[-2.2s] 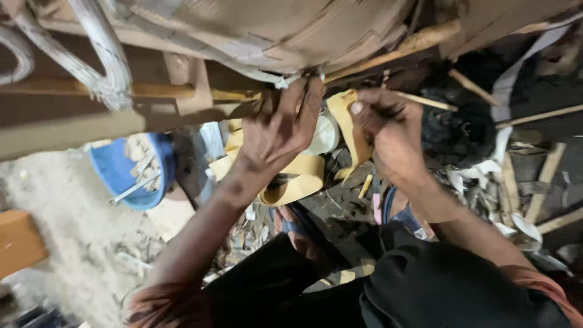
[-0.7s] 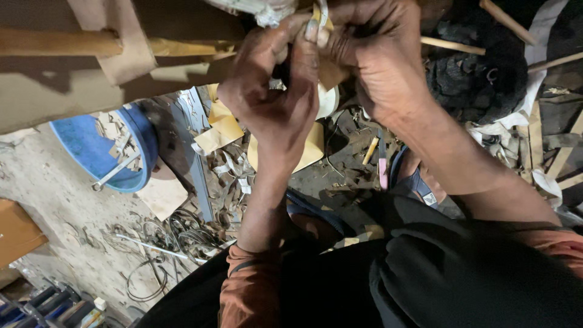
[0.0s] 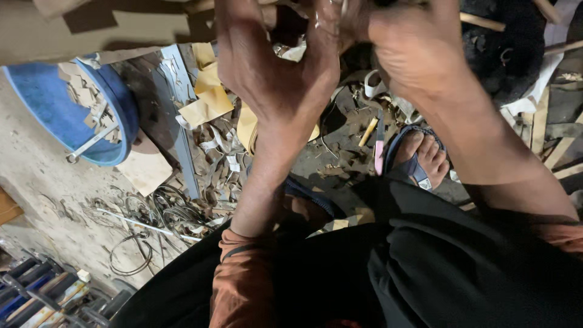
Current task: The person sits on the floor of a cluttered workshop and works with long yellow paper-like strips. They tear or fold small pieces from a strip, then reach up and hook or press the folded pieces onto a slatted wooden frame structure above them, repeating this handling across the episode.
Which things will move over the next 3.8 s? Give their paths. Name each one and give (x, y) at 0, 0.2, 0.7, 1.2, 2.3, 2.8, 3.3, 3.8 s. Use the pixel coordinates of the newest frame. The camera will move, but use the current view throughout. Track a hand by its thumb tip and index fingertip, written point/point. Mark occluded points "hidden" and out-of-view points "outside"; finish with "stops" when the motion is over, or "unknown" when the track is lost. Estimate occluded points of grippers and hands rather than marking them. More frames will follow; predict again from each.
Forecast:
short yellow paper strip: (346, 23) (342, 23) (353, 41) (366, 69) (275, 51) (304, 35) (287, 24) outside
left hand: (322, 4)/outside outside outside (326, 21)/(321, 18) outside outside outside outside
right hand: (352, 30)/(353, 9) (349, 34)/(345, 19) (358, 7)/(357, 20) outside/(346, 6) (325, 72)/(288, 12) outside outside (411, 15)/outside

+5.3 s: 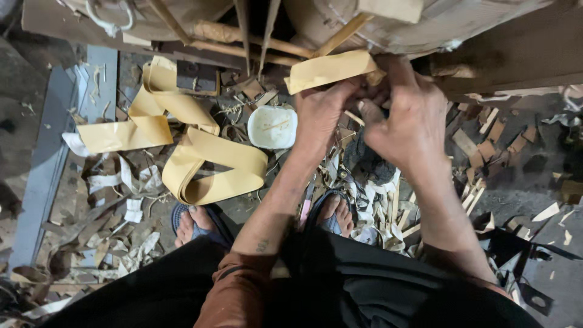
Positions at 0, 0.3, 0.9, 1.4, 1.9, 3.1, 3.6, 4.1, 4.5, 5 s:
short yellow paper strip: (332, 70) (337, 72) (373, 66) (365, 94) (335, 95) (347, 121) (345, 44) (346, 58) (386, 86) (425, 96)
left hand: (354, 77)/(353, 67) (350, 84)/(352, 82) (350, 73)/(351, 64) (318, 122)/(312, 104) (317, 111)/(306, 112) (348, 90)/(342, 69) (353, 84)/(344, 69) (355, 80)/(353, 79) (331, 70)/(336, 69) (345, 83)/(348, 81)
right hand: (368, 101)/(379, 62) (385, 114)/(398, 74) (373, 95)/(388, 86) (381, 85)/(388, 67) (367, 71)/(372, 67) (400, 92)/(421, 67) (365, 93)/(386, 57) (390, 106)/(391, 64) (359, 105)/(367, 86) (378, 109)/(395, 88)

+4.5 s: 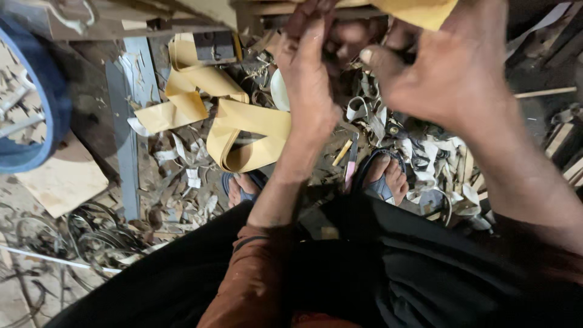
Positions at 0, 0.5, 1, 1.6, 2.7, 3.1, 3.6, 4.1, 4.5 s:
short yellow paper strip: (417, 11) (471, 18) hidden hidden (330, 30) (346, 43) (312, 52) outside outside
left hand: (330, 7)/(342, 1) (358, 19)/(364, 15) (372, 20)/(377, 29) (366, 35)/(373, 49) (314, 65)/(306, 41) (332, 68)/(332, 53) (279, 86)/(271, 67) outside (345, 3)/outside
right hand: (381, 47)/(386, 18) (399, 52)/(417, 17) (415, 53)/(416, 13) (416, 42)/(413, 45) (396, 1)/outside outside/(392, 2) (364, 12)/outside (428, 0)/outside (404, 16)/outside

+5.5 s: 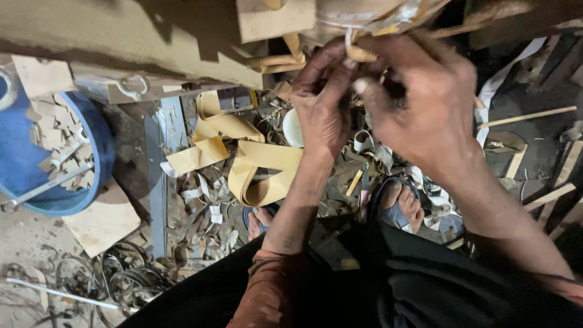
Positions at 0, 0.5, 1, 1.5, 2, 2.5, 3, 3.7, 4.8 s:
short yellow paper strip: (360, 52) (356, 58) (364, 55) (333, 69) (367, 19) hidden hidden hidden (358, 54)
left hand: (347, 66)/(339, 46) (353, 75)/(346, 68) (362, 76)/(351, 66) (323, 73)/(323, 72) (326, 92)/(315, 65) (367, 81)/(380, 44) (367, 70)/(361, 71) (364, 75)/(366, 64) (364, 77)/(361, 82)
right hand: (366, 80)/(373, 43) (370, 88)/(355, 38) (396, 56)/(390, 34) (359, 53)/(368, 45) (361, 43)/(442, 13) (422, 73)/(437, 40) (423, 65)/(433, 42) (382, 89)/(392, 91) (400, 84)/(385, 50)

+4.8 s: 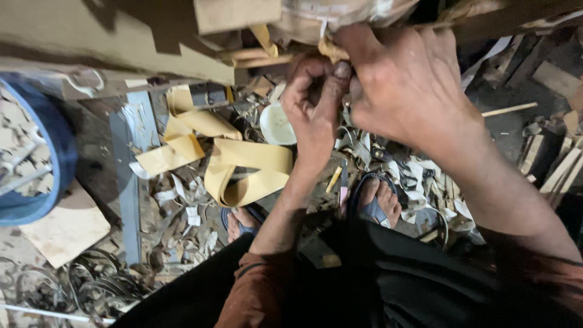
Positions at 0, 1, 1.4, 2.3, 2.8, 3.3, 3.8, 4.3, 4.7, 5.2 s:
short yellow paper strip: (332, 49) (349, 78) (340, 42) (342, 47) (343, 50) (344, 53) (346, 56) (341, 56) (338, 55) (333, 58)
left hand: (339, 73)/(336, 78) (323, 72)/(323, 56) (333, 53)/(331, 40) (325, 64)/(313, 47) (335, 59)/(336, 43) (338, 75)/(334, 80) (316, 74)/(341, 35) (312, 73)/(337, 39) (311, 78)/(337, 48) (326, 70)/(322, 40)
right hand: (374, 81)/(359, 45) (369, 87)/(374, 95) (387, 24)/(367, 19) (368, 66)/(349, 49) (348, 70)/(347, 62) (324, 142)/(306, 116) (308, 141)/(290, 118) (371, 79)/(369, 68) (362, 56)/(365, 52) (362, 52)/(361, 48)

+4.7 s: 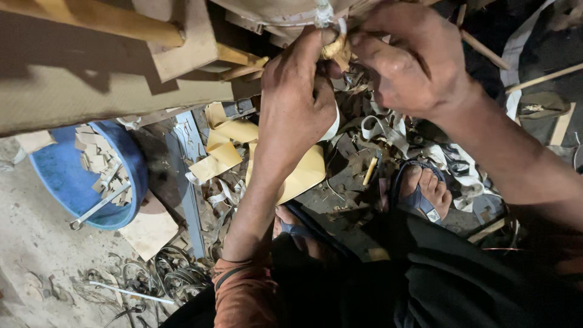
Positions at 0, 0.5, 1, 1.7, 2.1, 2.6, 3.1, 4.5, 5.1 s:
short yellow paper strip: (336, 50) (329, 55) (342, 39) (339, 41) (337, 42) (337, 37) hidden hidden hidden
long coiled yellow paper strip: (303, 171) (303, 171) (303, 171) (303, 171) (303, 171) (303, 171) (303, 171) (286, 191) (310, 179)
left hand: (315, 78)/(333, 43) (331, 66)/(317, 39) (331, 48)/(326, 37) (351, 32)/(326, 34) (321, 46)/(310, 38) (341, 39)/(326, 27) unknown
right hand: (362, 46)/(362, 42) (356, 44)/(350, 42) (372, 77)/(407, 40) (377, 156)/(376, 149) (383, 155)/(383, 147) (384, 157)/(384, 149) (359, 166)/(361, 147) (352, 164)/(356, 135) (392, 179)/(396, 130)

